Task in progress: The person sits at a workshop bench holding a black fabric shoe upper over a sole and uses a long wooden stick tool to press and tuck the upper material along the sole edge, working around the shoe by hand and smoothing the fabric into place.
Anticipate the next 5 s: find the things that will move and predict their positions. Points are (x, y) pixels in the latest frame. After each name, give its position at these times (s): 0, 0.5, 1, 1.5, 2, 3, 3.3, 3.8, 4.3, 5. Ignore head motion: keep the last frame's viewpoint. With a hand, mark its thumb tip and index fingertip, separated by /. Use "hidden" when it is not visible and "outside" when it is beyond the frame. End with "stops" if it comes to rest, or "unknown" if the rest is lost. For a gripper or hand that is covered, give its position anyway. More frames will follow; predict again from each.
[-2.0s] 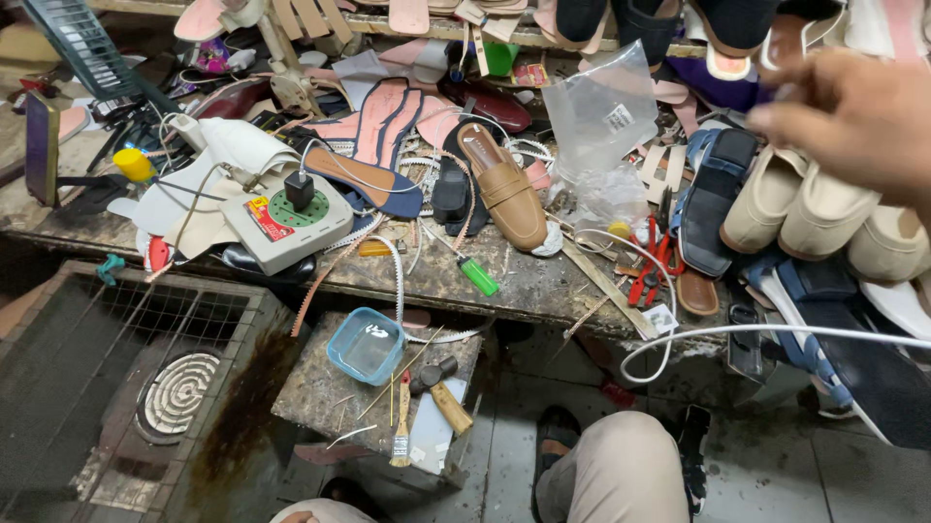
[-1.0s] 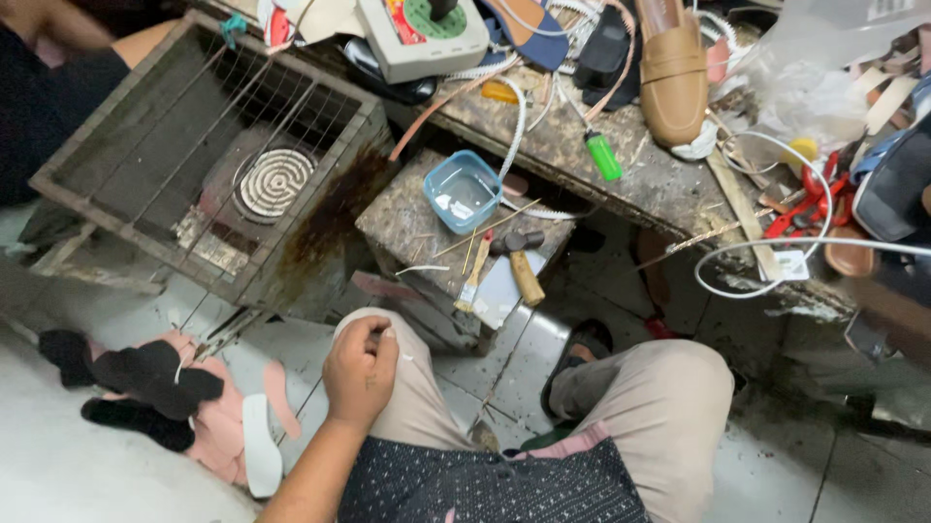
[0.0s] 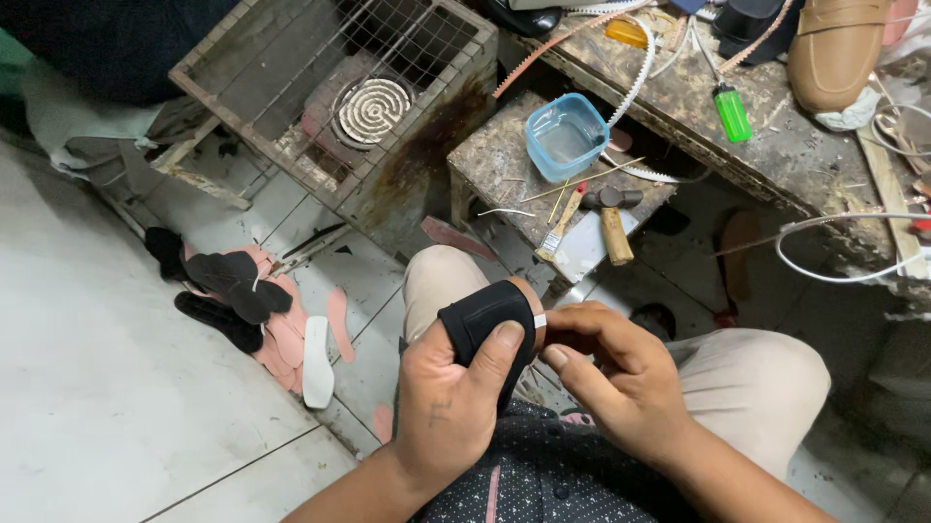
black fabric shoe with tan sole: (492, 331) (537, 329) (545, 331) (548, 352) (562, 346) (567, 323) (567, 338) (510, 355) (440, 318) (437, 331)
left hand: (518, 327)/(532, 339) (583, 335)/(589, 324) (592, 336)/(597, 331) (591, 395)/(559, 378) (591, 348)/(579, 298) (592, 318)/(578, 273) (562, 324)/(545, 281) (466, 331)/(483, 322) (386, 357)/(401, 346) (384, 359)/(406, 327)
right hand: (557, 357)/(544, 324) (598, 344)/(607, 328) (610, 346)/(608, 332) (615, 358)/(608, 343) (617, 365)/(602, 349) (613, 353)/(605, 319) (581, 394)/(597, 309) (549, 372)/(548, 310) (497, 352)/(467, 358) (476, 370)/(462, 367)

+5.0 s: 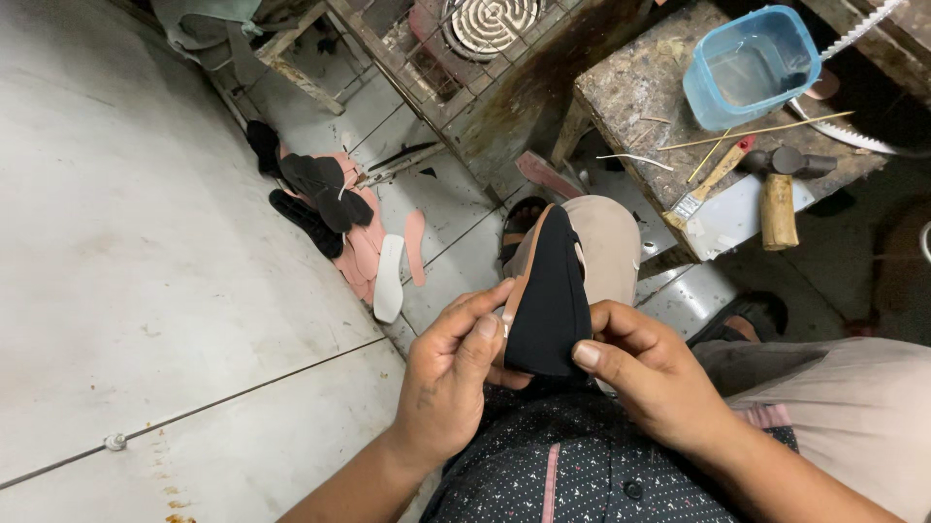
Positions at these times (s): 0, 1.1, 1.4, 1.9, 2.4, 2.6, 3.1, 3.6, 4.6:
black fabric shoe with tan sole: (548, 298) (547, 303) (561, 303) (553, 311) (581, 321) (547, 393) (612, 318) (560, 294) (539, 267)
left hand: (487, 321)/(514, 286) (493, 322)/(521, 298) (510, 323)/(529, 287) (497, 321)/(526, 293) (568, 348)/(576, 314) (557, 319)/(546, 315) (585, 368)/(545, 363) (598, 304)/(595, 289) (614, 275)/(599, 252)
right hand: (586, 351)/(567, 342) (576, 364)/(562, 358) (593, 359)/(578, 354) (581, 373)/(564, 363) (615, 437)/(618, 345) (579, 436)/(591, 319) (634, 377)/(653, 268) (585, 346)/(591, 275) (703, 169)/(693, 146)

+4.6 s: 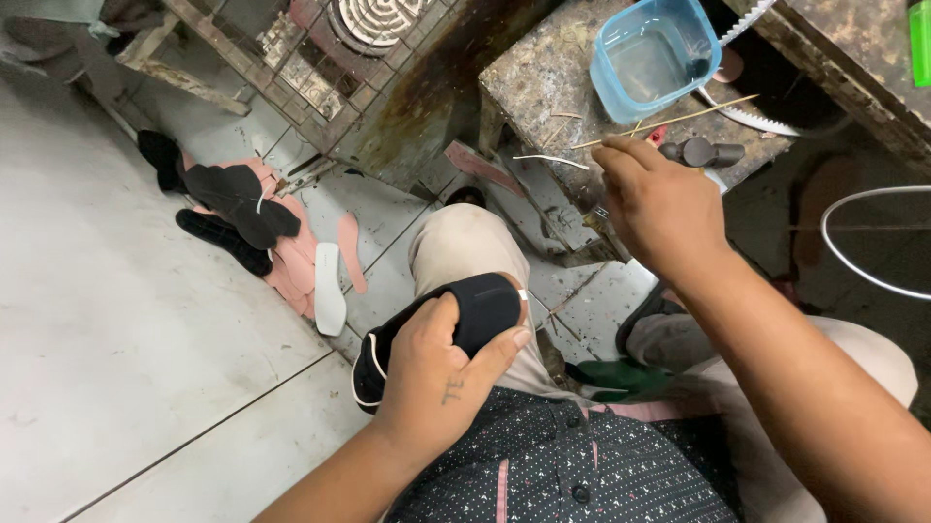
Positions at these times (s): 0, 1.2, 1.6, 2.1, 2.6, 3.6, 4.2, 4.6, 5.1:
black fabric shoe with tan sole: (436, 331) (422, 319) (414, 321) (417, 309) (416, 307) (411, 286) stops
long thin wooden stick: (663, 122) (573, 299) (554, 288) (583, 273) (741, 229) (695, 27) (740, 48) (730, 130) (616, 172)
left hand: (518, 333)/(502, 303) (495, 303)/(492, 286) (502, 302)/(500, 279) (495, 292)/(500, 282) (504, 292)/(497, 284) (511, 278)/(485, 276) (508, 278)/(479, 279) (506, 281)/(486, 287) (507, 276)/(480, 280)
right hand: (611, 182)/(599, 158) (533, 312)/(521, 302) (526, 303)/(521, 302) (559, 277)/(547, 261) (683, 210)/(681, 201) (679, 55)/(680, 45) (714, 55)/(722, 69) (655, 192)/(646, 179) (560, 261)/(553, 251)

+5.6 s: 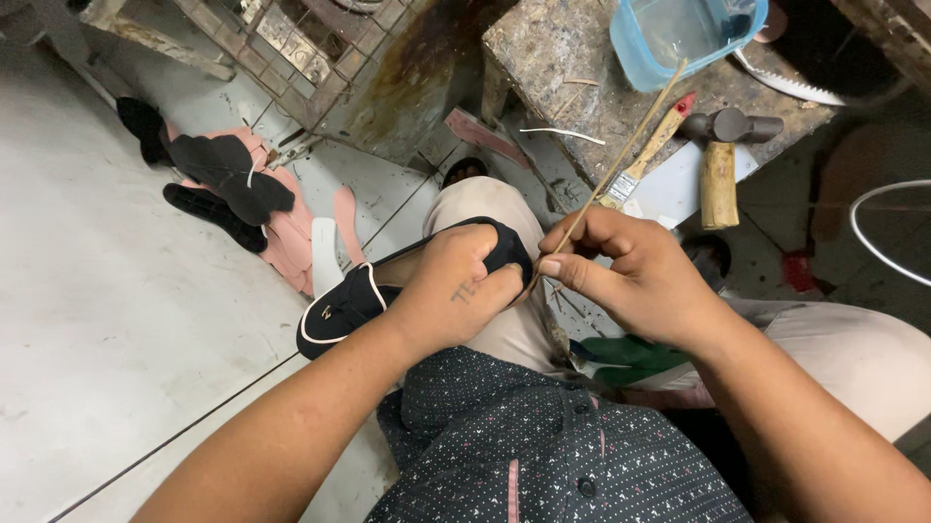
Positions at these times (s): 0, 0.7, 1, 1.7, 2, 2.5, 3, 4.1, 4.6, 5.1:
black fabric shoe with tan sole: (410, 282) (409, 284) (408, 283) (408, 283) (406, 284) (409, 286) (411, 289) (418, 300) (425, 304) (431, 307)
long thin wooden stick: (611, 171) (601, 194) (595, 207) (603, 223) (588, 242) (620, 232) (645, 244) (588, 213) (603, 218) (600, 231)
left hand: (516, 274)/(488, 276) (517, 276)/(482, 277) (521, 276)/(485, 274) (522, 274)/(485, 275) (522, 274)/(485, 273) (523, 274)/(488, 275) (523, 274)/(495, 274) (527, 284)/(516, 281) (531, 276)/(516, 277) (534, 272)/(520, 275)
right hand: (551, 269)/(557, 258) (545, 276)/(549, 262) (548, 270)/(554, 252) (546, 280)/(555, 261) (542, 295)/(544, 275) (552, 280)/(557, 261) (561, 281)/(565, 267) (551, 283)/(547, 273) (551, 282)/(548, 268) (548, 286)/(552, 262)

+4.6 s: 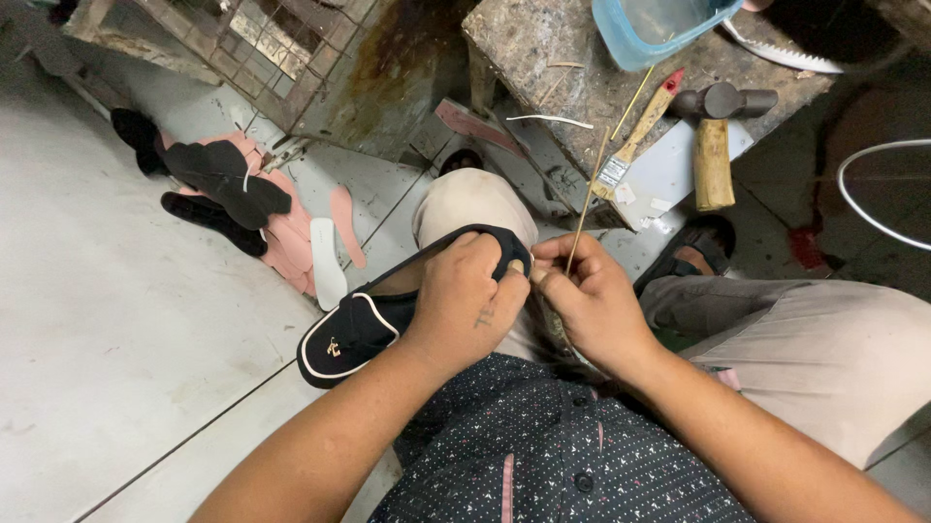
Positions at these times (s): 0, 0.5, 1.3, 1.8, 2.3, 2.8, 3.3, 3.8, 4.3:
black fabric shoe with tan sole: (410, 301) (416, 303) (417, 274) (402, 287) (401, 287) (407, 287) (410, 291) (408, 296) (425, 293)
long thin wooden stick: (588, 203) (582, 216) (710, 195) (654, 206) (611, 267) (730, 127) (676, 90) stops
left hand: (517, 267)/(502, 268) (519, 262)/(506, 266) (494, 253)/(480, 258) (507, 265)/(479, 269) (511, 265)/(484, 267) (507, 265)/(481, 271) (509, 267)/(500, 266) (514, 275)/(505, 272) (512, 286)/(512, 271)
right hand: (541, 272)/(539, 258) (538, 276)/(541, 252) (584, 247)/(574, 252) (552, 265)/(556, 259) (536, 270)/(541, 259) (657, 172)/(657, 207) (561, 267)/(553, 266) (541, 278)/(541, 275) (541, 282)/(565, 275)

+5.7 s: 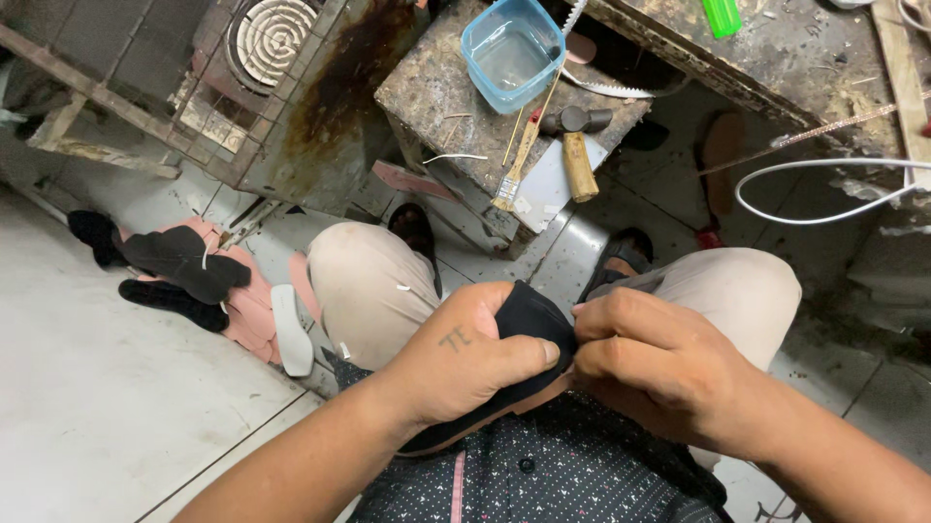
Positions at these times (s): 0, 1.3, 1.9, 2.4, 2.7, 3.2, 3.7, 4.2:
black fabric shoe with tan sole: (502, 366) (469, 355) (462, 384) (461, 382) (450, 368) (442, 374) (444, 385) (458, 397)
left hand: (548, 349)/(559, 337) (475, 421)/(459, 394) (490, 394)/(478, 316) (497, 379)/(470, 322) (488, 361)/(465, 312) (479, 399)/(470, 322) (483, 404)/(480, 337) (499, 407)/(495, 346)
right hand: (580, 388)/(583, 365) (568, 321)/(570, 299) (549, 363)/(557, 349) (545, 373)/(557, 360) (541, 356)/(551, 332) (524, 364)/(539, 327) (531, 376)/(538, 357) (543, 383)/(547, 368)

